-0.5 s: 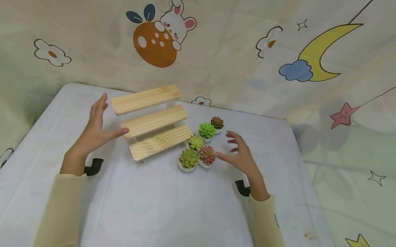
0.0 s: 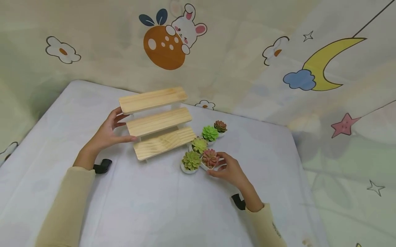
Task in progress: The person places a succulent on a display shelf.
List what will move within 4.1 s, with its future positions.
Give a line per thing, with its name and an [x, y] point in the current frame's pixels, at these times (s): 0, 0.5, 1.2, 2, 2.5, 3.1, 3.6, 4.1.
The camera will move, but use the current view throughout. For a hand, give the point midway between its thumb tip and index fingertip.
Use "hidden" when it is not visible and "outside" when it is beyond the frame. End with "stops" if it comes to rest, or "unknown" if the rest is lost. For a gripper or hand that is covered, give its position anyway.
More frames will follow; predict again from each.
pink succulent in square white pot: [210, 160] [209, 160] [219, 138] [141, 93] stops
left hand: [131, 123] [132, 130] stops
right hand: [212, 163] [210, 164] [218, 141] [141, 96] [147, 98] [220, 113] [224, 131] [222, 130]

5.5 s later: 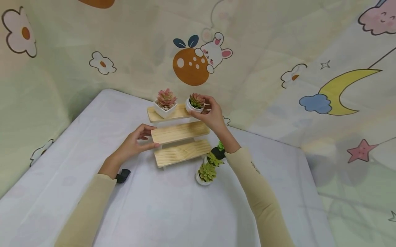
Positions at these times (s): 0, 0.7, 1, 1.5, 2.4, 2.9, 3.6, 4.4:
bright green succulent in round white pot: [222, 148] [222, 148] [222, 148] [222, 148] [231, 139] [197, 130] [172, 128] [173, 128]
right hand: [197, 104] [207, 112] [222, 124] [230, 150] [228, 140] [195, 130] [173, 130] [199, 131]

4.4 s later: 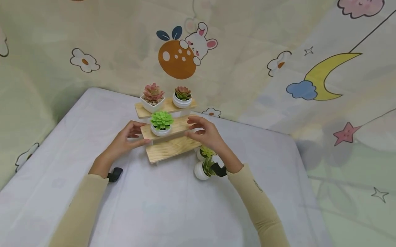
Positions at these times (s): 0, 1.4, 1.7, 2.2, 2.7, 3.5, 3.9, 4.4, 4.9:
pale yellow-green succulent in round white pot: [205, 153] [205, 153] [206, 152] [207, 153] [217, 146] [192, 120] [187, 119] stops
right hand: [188, 125] [211, 154] [211, 154] [208, 154] [215, 148] [190, 121] [187, 121] [203, 130] [212, 163]

